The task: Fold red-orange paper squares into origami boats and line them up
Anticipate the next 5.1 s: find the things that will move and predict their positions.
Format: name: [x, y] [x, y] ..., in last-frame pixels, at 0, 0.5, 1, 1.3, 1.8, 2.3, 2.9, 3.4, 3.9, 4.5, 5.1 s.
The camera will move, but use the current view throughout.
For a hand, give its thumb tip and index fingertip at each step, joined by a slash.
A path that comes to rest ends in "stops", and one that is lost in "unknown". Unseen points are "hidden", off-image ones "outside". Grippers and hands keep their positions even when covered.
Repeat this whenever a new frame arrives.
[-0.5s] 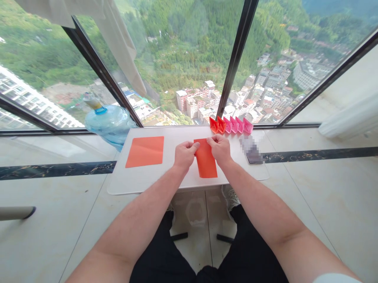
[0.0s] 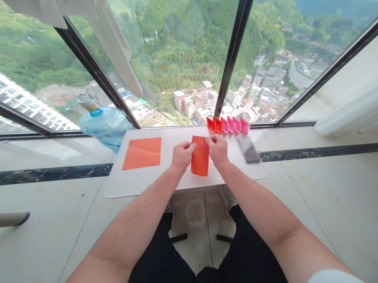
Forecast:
folded red-orange paper: [200, 156] [198, 169] [200, 151] [203, 148] [197, 154] [198, 156] [198, 158] stops
left hand: [197, 144]/[196, 150] [202, 154]/[198, 160] [190, 148]/[187, 153] [185, 147]/[183, 150] [191, 147]/[192, 152] [193, 148]/[193, 152] [187, 153]/[190, 149] [196, 160]/[200, 155] [195, 160]/[198, 159] [196, 160]/[199, 156] [196, 159]/[202, 158]
right hand: [207, 138]/[208, 143] [201, 149]/[203, 152] [209, 137]/[211, 141] [213, 135]/[215, 139] [203, 144]/[203, 146] [202, 149]/[201, 152] [207, 151]/[207, 152] [205, 152]/[205, 153] [205, 156]/[203, 160] stops

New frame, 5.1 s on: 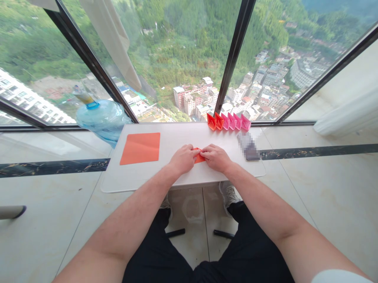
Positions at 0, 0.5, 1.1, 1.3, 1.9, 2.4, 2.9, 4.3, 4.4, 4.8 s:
right hand: [204, 156]/[200, 158] [205, 153]/[203, 151] [206, 155]/[202, 156] [206, 156]/[203, 157] [205, 157]/[202, 158] [204, 157]/[202, 159] stops

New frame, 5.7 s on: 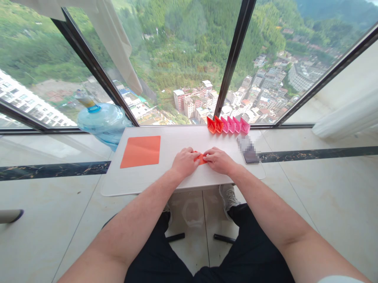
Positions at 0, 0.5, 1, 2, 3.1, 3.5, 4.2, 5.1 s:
folded red-orange paper: [200, 159] [200, 158] [201, 158] [203, 161] [203, 162] [203, 160] [199, 150] [198, 152]
left hand: [198, 159]/[200, 157] [198, 160]/[198, 156] [201, 161]/[203, 161] [199, 162]/[202, 156] [196, 163]/[202, 159] [193, 163]/[199, 158] [196, 164]/[196, 156] [197, 163]/[199, 165]
right hand: [208, 160]/[203, 164] [208, 160]/[203, 164] [208, 160]/[202, 163] [204, 155]/[200, 150] [204, 149]/[201, 143] [207, 149]/[202, 142] [208, 147]/[211, 144] [212, 155]/[205, 156]

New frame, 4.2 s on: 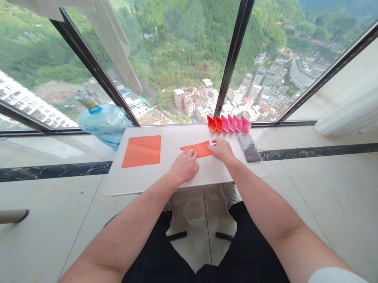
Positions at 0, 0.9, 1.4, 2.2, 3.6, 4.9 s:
left hand: [196, 163]/[196, 155] [198, 162]/[200, 164] [199, 164]/[204, 162] [198, 165]/[203, 162] [199, 167]/[204, 159] [199, 164]/[205, 157]
right hand: [209, 146]/[212, 143] [212, 153]/[206, 155] [212, 151]/[207, 152] [208, 149]/[208, 151] [205, 149]/[206, 150] [205, 149]/[206, 150]

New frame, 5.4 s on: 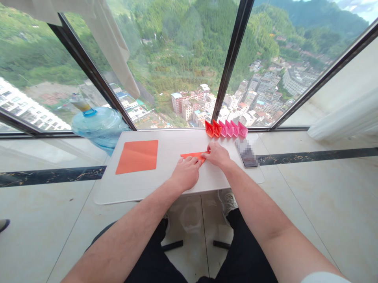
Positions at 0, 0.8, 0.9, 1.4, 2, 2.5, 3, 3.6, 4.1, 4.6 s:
folded red-orange paper: [197, 156] [198, 157] [198, 157] [199, 157] [200, 159] [197, 160] [196, 162] [195, 163] stops
left hand: [196, 169]/[202, 162] [196, 169]/[202, 164] [195, 168]/[202, 165] [195, 168]/[202, 165] [197, 163]/[201, 163] [196, 165]/[193, 157] [192, 163]/[189, 155] [190, 165]/[188, 157] [188, 163]/[189, 158] [188, 162]/[191, 159]
right hand: [203, 154]/[208, 151] [206, 157]/[209, 157] [203, 160]/[209, 158] [201, 162]/[209, 157] [204, 157]/[204, 151] [202, 162]/[200, 154] [201, 163]/[200, 155] [201, 164]/[202, 157] [203, 160]/[199, 152] [202, 161]/[197, 158]

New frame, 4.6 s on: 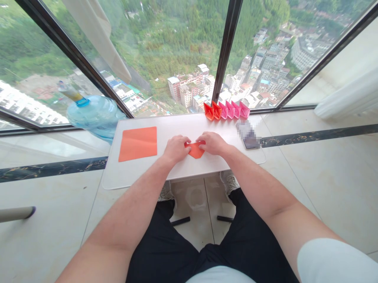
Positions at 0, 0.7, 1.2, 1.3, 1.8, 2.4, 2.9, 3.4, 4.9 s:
left hand: [188, 147]/[190, 144] [185, 144]/[189, 136] [185, 143]/[189, 137] [185, 143]/[189, 136] [184, 142]/[189, 136] [184, 142]/[189, 137] [184, 142]/[189, 137] [184, 142]/[189, 139] [186, 144]/[192, 141]
right hand: [202, 146]/[196, 142] [201, 138]/[197, 135] [200, 140]/[196, 134] [200, 139]/[196, 133] [200, 140]/[197, 135] [200, 139]/[193, 137] [199, 141]/[191, 139] [199, 141]/[191, 140] [200, 146]/[199, 145]

